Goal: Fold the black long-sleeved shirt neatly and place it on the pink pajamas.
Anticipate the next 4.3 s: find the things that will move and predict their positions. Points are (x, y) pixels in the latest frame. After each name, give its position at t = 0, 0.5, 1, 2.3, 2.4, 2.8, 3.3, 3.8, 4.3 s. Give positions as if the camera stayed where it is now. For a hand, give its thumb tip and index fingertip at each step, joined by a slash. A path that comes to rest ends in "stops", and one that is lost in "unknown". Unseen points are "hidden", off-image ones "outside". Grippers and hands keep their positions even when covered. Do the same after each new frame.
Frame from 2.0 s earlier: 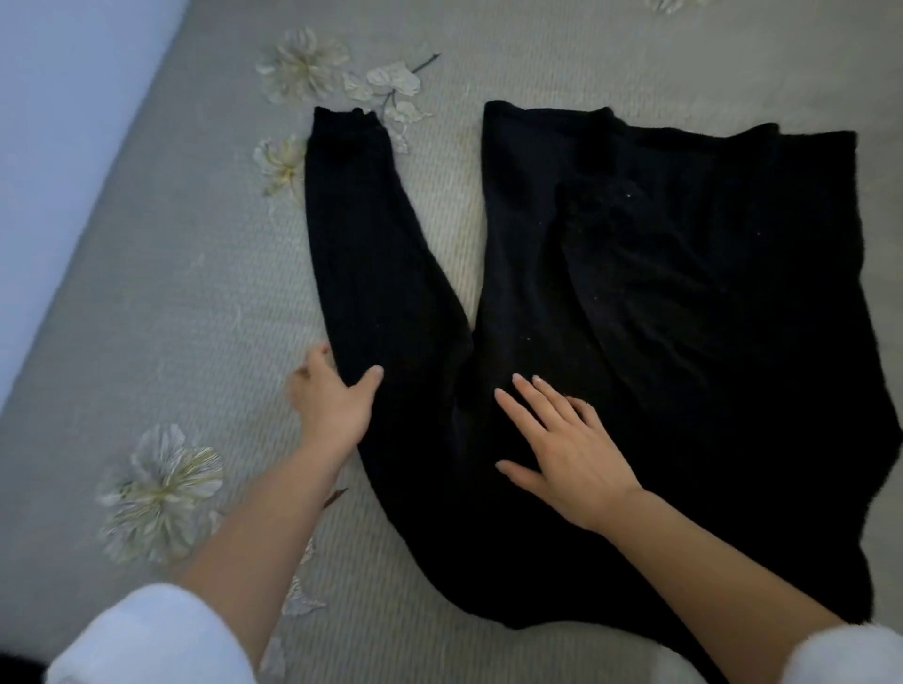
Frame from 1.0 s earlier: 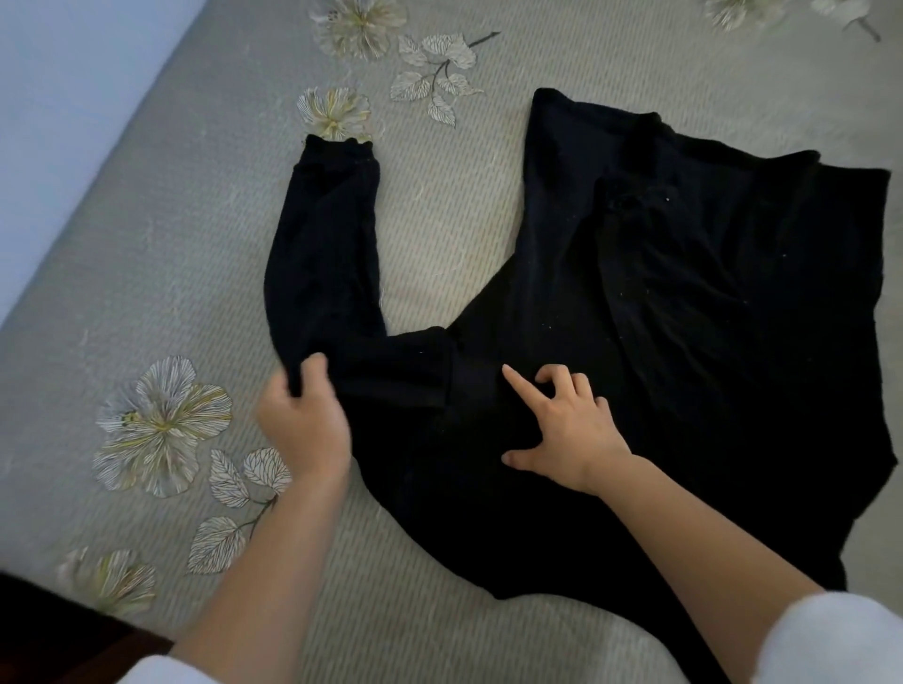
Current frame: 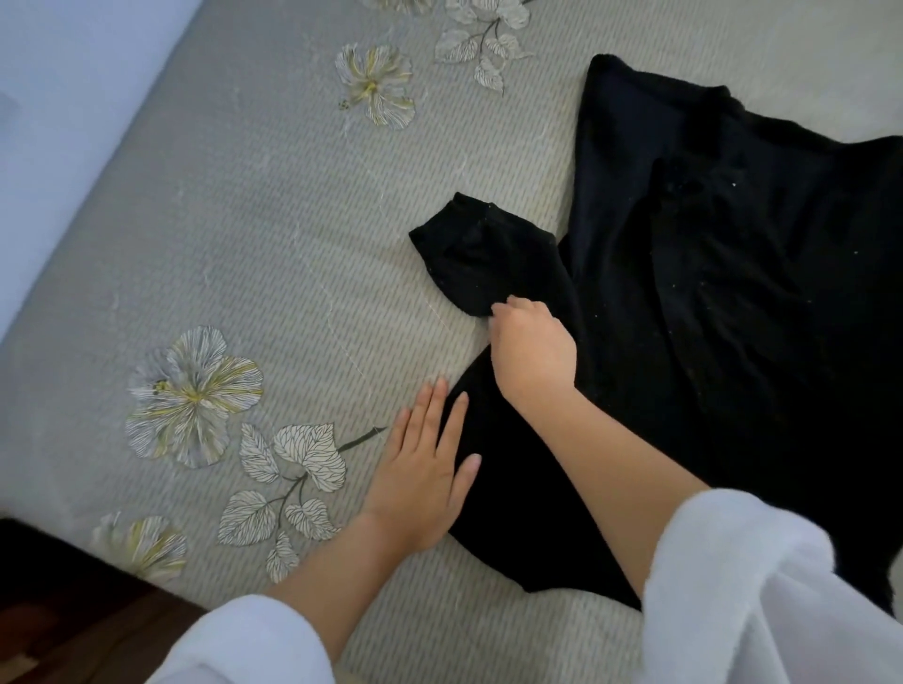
black long-sleeved shirt: (691, 360) (720, 376) (733, 388) (746, 470) (726, 527) outside (727, 525) (695, 460) (715, 479)
left hand: (475, 452)/(455, 389) (476, 447)/(452, 388) (491, 447)/(460, 395) (514, 573)/(520, 568) (506, 650)/(511, 634) outside (553, 346)/(539, 369) (613, 340)/(615, 281) (656, 504)/(653, 429)
right hand: (495, 316)/(495, 302) (757, 357)/(759, 357) (821, 406)/(862, 388) outside/(804, 657) outside outside outside (873, 418)/outside (829, 546)/(850, 494)

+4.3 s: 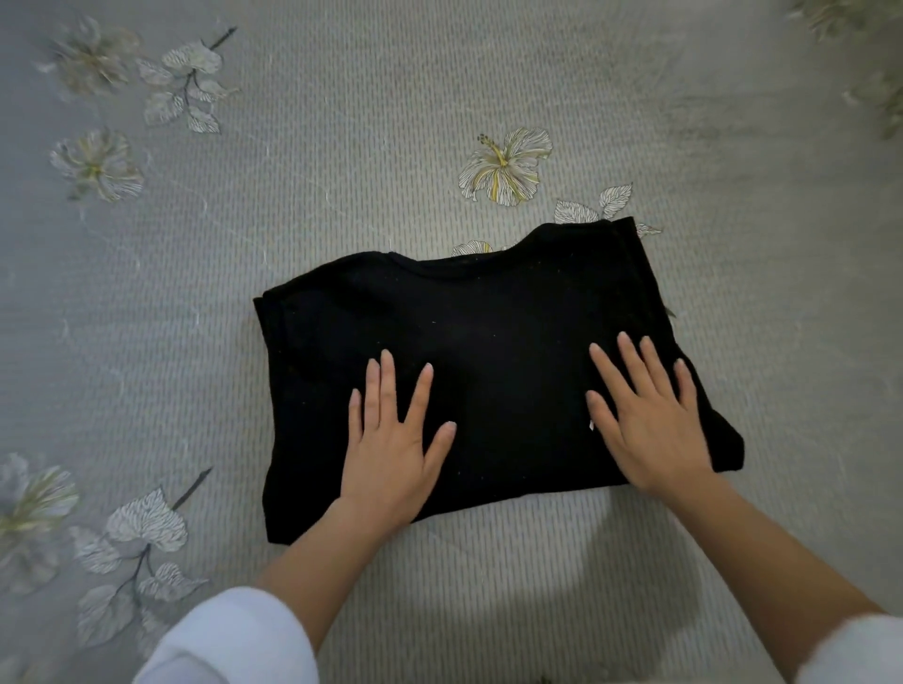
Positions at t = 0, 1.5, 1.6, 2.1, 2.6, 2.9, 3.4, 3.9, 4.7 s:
black long-sleeved shirt: (487, 381) (360, 408) (366, 398) (358, 405) (372, 417) (402, 431) (409, 435) (413, 432) outside
left hand: (448, 423)/(425, 363) (240, 419)/(303, 410) (225, 426)/(290, 415) (279, 424)/(267, 399) (305, 501)/(300, 484) (417, 549)/(426, 582) (340, 438)/(308, 388) (299, 406)/(259, 380) outside
right hand: (594, 392)/(602, 343) (306, 469)/(275, 378) (276, 507)/(265, 419) (435, 420)/(430, 402) (459, 484)/(483, 453) (543, 373)/(584, 353) (461, 463)/(493, 405) (494, 460)/(496, 464) outside

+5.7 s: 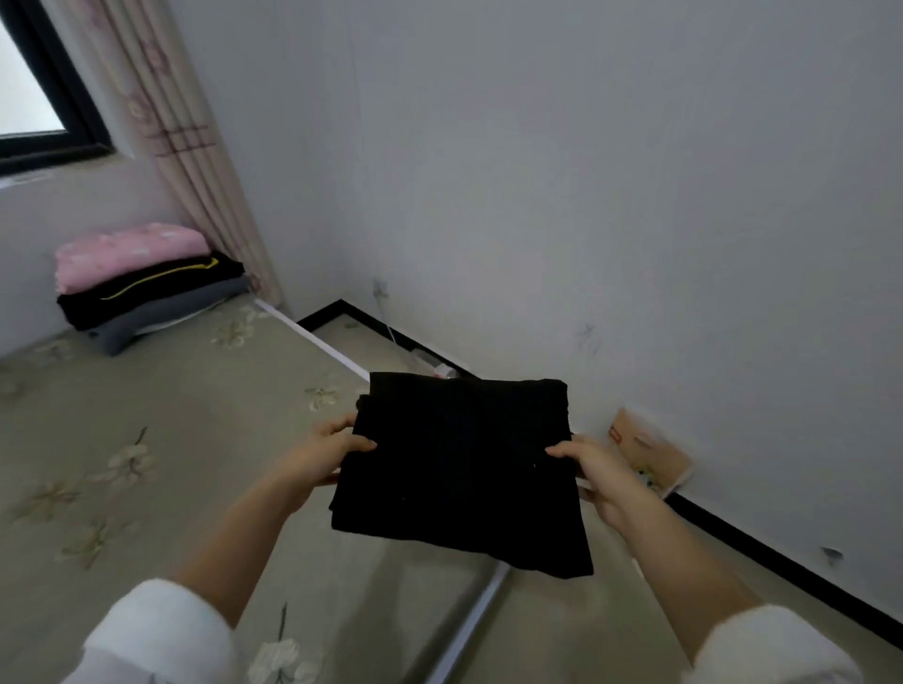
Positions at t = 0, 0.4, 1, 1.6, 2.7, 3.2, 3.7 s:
black long-sleeved shirt: (463, 468) (540, 339) (530, 272) (409, 220) (173, 197) (120, 211) (127, 224)
left hand: (370, 442)/(381, 419) (472, 335)/(471, 323) (476, 275)/(480, 271) (369, 221)/(372, 219) (119, 198)/(122, 196) (55, 211)/(53, 215) (135, 229)/(114, 235)
right hand: (546, 448)/(543, 441) (595, 318)/(589, 315) (556, 250)/(550, 251) (429, 205)/(424, 207) (202, 190)/(202, 192) (155, 202)/(154, 204) (152, 210)/(157, 211)

